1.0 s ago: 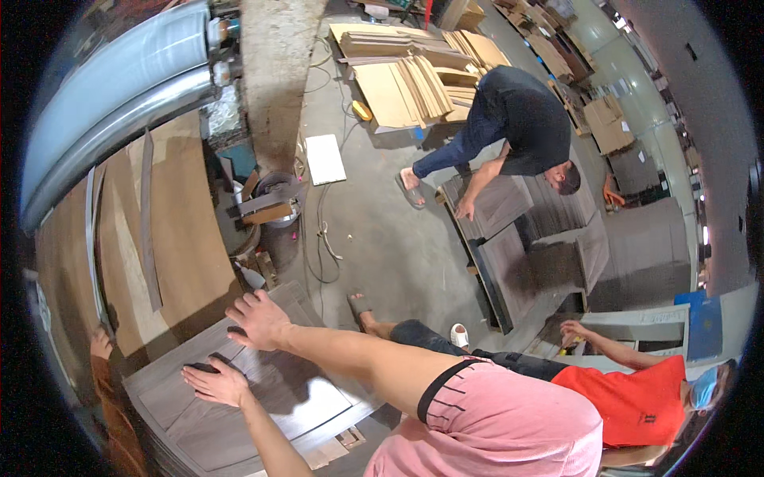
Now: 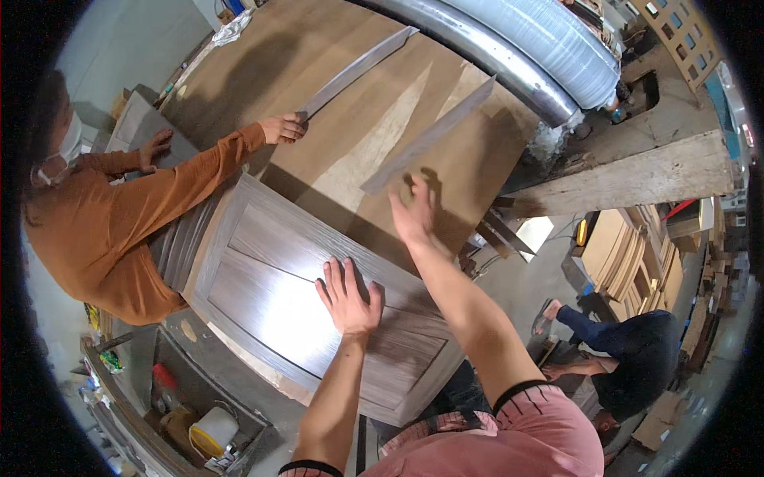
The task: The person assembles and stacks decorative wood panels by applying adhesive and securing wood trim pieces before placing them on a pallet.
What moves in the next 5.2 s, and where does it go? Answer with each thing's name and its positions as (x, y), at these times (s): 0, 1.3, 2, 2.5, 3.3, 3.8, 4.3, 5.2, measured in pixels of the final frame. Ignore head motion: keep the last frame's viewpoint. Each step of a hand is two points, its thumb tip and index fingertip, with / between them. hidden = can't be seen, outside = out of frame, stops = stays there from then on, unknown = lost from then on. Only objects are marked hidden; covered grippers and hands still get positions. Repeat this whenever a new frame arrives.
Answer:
grey wood-grain trim strip: (427, 140) (397, 294) (343, 367) (347, 350) (321, 337) (306, 331) (303, 335) (300, 345)
left hand: (372, 287)/(345, 261) (369, 297)/(362, 269) (316, 382)/(328, 356) (301, 338)/(309, 346) (260, 294)/(245, 277) (256, 293)/(236, 273) (260, 290)/(239, 268) (245, 286)/(228, 264)
right hand: (392, 192)/(416, 175) (440, 379)/(430, 373) (437, 420)/(435, 404) (426, 413)/(431, 400) (365, 394)/(377, 376) (359, 392)/(371, 374) (355, 387)/(367, 369) (349, 386)/(354, 370)

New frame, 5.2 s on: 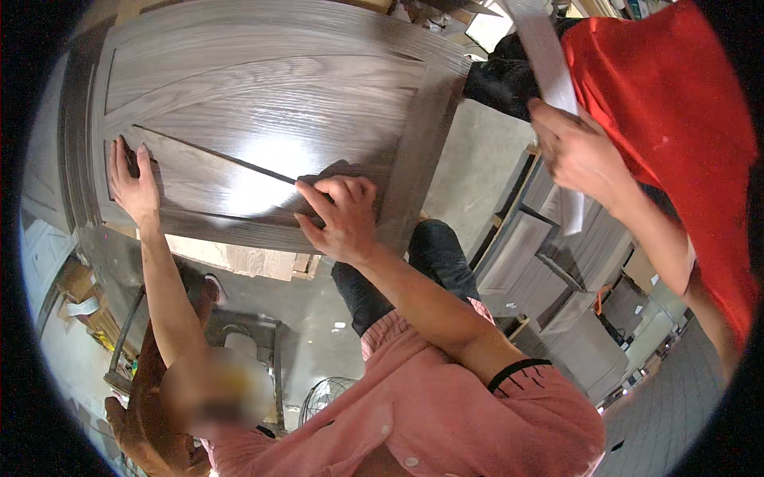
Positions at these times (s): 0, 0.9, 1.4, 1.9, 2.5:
grey wood-grain trim strip: (215, 179) (221, 161) (218, 151) outside (539, 6)
left hand: (141, 147)/(118, 135) (159, 142)/(129, 132) (160, 140)/(130, 131) (130, 161)/(108, 158) (459, 30)/(438, 18)
right hand: (304, 217)/(299, 186) (317, 208)/(324, 176) (325, 203)/(329, 170) (420, 170)/(412, 146) (552, 108)/(522, 96)

